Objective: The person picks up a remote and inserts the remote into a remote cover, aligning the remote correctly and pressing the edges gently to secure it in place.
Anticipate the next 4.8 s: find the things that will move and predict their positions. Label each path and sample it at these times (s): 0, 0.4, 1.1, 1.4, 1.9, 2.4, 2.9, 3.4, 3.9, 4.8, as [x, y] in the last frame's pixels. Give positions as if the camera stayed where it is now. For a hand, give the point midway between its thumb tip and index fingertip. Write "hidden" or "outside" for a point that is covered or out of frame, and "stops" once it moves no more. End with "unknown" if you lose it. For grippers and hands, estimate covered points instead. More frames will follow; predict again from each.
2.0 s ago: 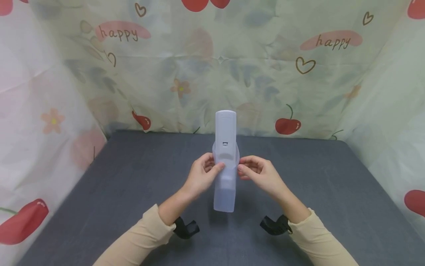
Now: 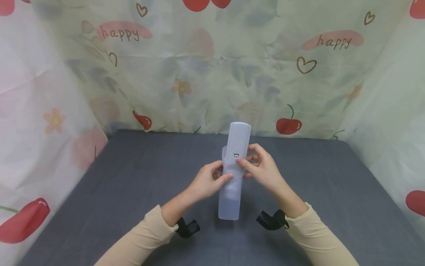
white remote control: [236, 159] [242, 153] [239, 155] [239, 155] [236, 158] [231, 154] [228, 155] [229, 156] [231, 157] [234, 162]
left hand: [232, 170] [226, 167] [224, 166] [225, 165] [227, 167] [227, 163] [227, 162] [227, 163] [229, 164] [230, 170]
right hand: [238, 154] [244, 149] [240, 149] [240, 150] [239, 154] [241, 157] [239, 169] [240, 166] [241, 163] [237, 155]

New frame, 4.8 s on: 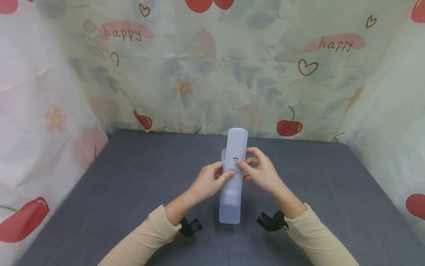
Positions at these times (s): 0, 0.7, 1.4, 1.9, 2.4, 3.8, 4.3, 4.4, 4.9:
translucent silicone remote cover: [232, 188] [233, 180] [230, 185] [229, 186] [230, 191] [228, 188] [228, 189] stops
left hand: [231, 171] [225, 167] [225, 165] [224, 166] [230, 172] [227, 162] [229, 160] stops
right hand: [238, 157] [242, 151] [240, 156] [239, 158] [237, 162] [240, 170] [240, 168] [241, 167] [242, 164]

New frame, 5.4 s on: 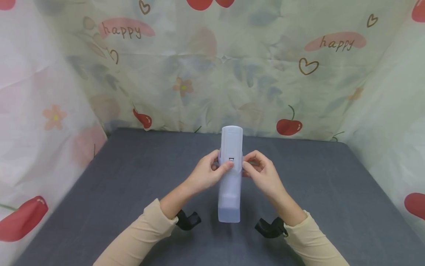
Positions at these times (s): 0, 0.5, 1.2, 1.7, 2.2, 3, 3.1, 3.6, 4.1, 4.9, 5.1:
white remote control: [231, 163] [233, 166] [237, 162] [236, 163] [241, 159] [231, 183] [229, 184] [231, 180] [231, 183] [229, 184] [227, 184]
translucent silicone remote cover: [230, 186] [230, 188] [232, 183] [231, 183] [235, 171] [230, 170] [228, 169] [231, 170] [231, 174] stops
left hand: [231, 160] [232, 162] [225, 163] [225, 160] [223, 166] [226, 166] [225, 165] [226, 165] stops
right hand: [242, 161] [237, 155] [241, 151] [240, 152] [248, 152] [236, 186] [235, 189] [241, 158] [234, 164] [240, 163] [241, 164]

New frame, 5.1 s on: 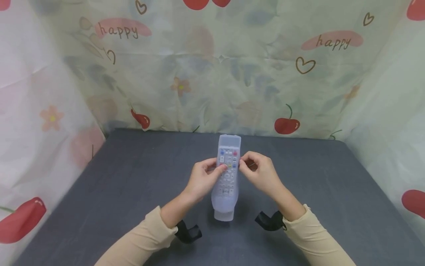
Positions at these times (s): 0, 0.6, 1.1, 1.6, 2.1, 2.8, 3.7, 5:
left hand: [227, 162] [224, 161] [226, 158] [223, 153] [220, 155] [221, 160] [224, 157] [230, 160]
right hand: [239, 163] [238, 168] [231, 166] [234, 165] [233, 167] [234, 165] [232, 167] [241, 163]

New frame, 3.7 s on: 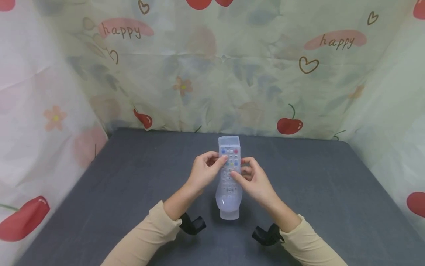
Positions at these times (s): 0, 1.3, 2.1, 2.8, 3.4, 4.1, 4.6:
right hand: [234, 167] [244, 163] [241, 169] [232, 166] [237, 168] stops

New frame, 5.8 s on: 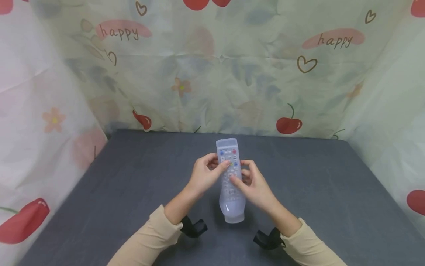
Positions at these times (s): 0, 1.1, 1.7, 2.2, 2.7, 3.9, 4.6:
left hand: [227, 160] [228, 159] [227, 155] [227, 153] [222, 152] [224, 157] [227, 158]

